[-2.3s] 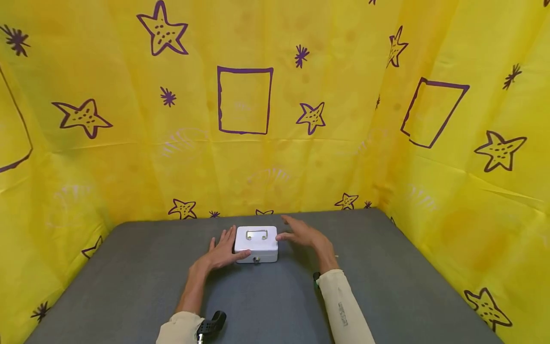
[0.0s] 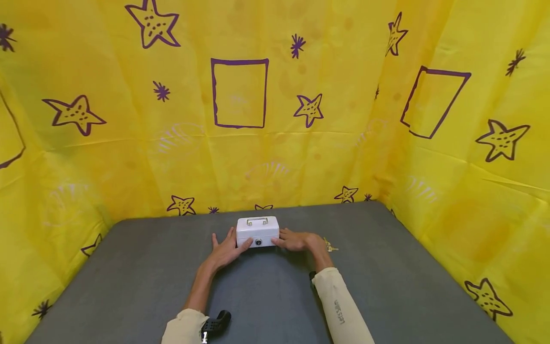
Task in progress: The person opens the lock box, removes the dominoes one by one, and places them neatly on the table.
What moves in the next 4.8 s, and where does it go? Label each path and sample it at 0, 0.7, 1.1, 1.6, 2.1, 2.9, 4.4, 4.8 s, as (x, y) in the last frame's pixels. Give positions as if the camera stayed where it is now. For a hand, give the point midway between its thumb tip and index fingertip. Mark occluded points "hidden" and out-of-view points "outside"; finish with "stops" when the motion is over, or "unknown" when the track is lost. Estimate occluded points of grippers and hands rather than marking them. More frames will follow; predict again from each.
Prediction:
small keys on a ring: (330, 247) (330, 247) (330, 247) (328, 245) (325, 240) (318, 236) (262, 247) (260, 247)
right hand: (269, 238) (276, 232) (311, 232) (327, 246) (329, 246) (319, 236) (261, 252) (258, 253)

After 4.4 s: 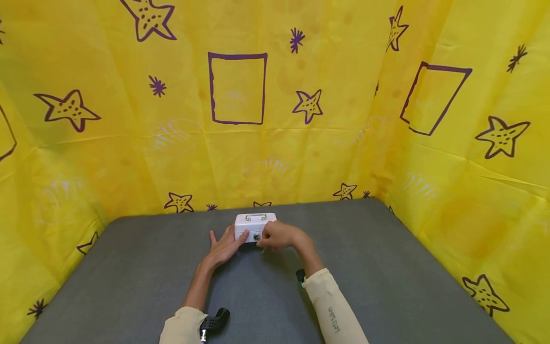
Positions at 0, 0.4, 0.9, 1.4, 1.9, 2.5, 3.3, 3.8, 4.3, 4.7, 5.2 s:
right hand: (260, 250) (256, 251) (252, 245) (252, 245) (253, 241) (257, 246) (262, 243) (277, 229) (269, 233) (269, 234) (271, 209)

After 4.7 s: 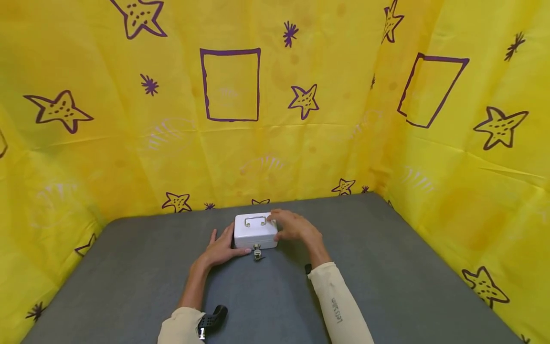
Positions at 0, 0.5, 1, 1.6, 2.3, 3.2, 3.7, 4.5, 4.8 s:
right hand: (267, 232) (268, 206) (271, 206) (272, 213) (250, 235) (251, 239) (249, 239) (250, 242) (251, 245)

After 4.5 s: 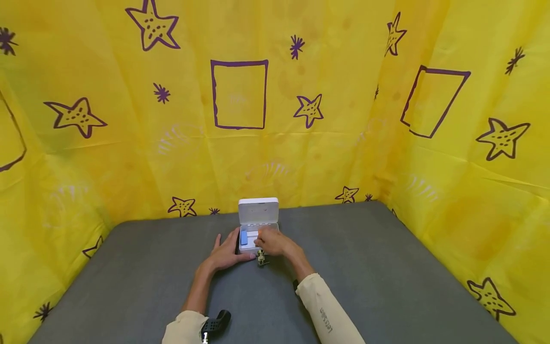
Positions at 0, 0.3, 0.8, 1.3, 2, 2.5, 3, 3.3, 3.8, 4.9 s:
light blue domino: hidden hidden (260, 242) (265, 236) (299, 227) (306, 234) stops
right hand: (254, 247) (255, 250) (255, 246) (259, 238) (295, 225) (303, 232) stops

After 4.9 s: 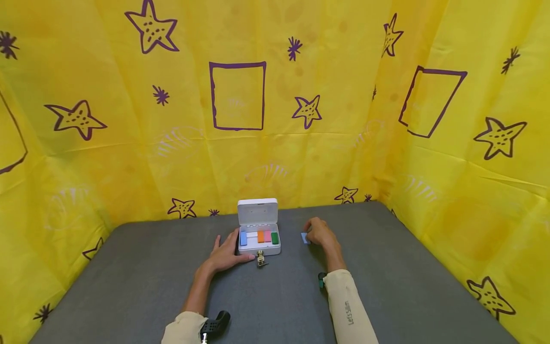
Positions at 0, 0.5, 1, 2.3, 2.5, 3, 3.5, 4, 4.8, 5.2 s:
green domino: (275, 238) (275, 238) (275, 238) (269, 241) (268, 241) (269, 241) (270, 238) (271, 234) (268, 233) (269, 226)
right hand: (304, 236) (293, 231) (277, 229) (263, 238) (264, 241) (262, 241) (263, 241) (266, 229) (262, 225) (264, 224)

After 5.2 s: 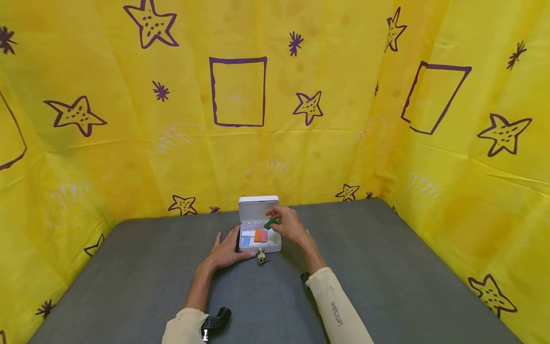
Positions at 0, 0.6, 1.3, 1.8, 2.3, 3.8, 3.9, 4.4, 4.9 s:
green domino: (270, 224) (271, 221) (270, 214) (272, 213) (283, 210) (313, 234) stops
right hand: (265, 221) (264, 217) (265, 216) (270, 213) (282, 211) (313, 233) stops

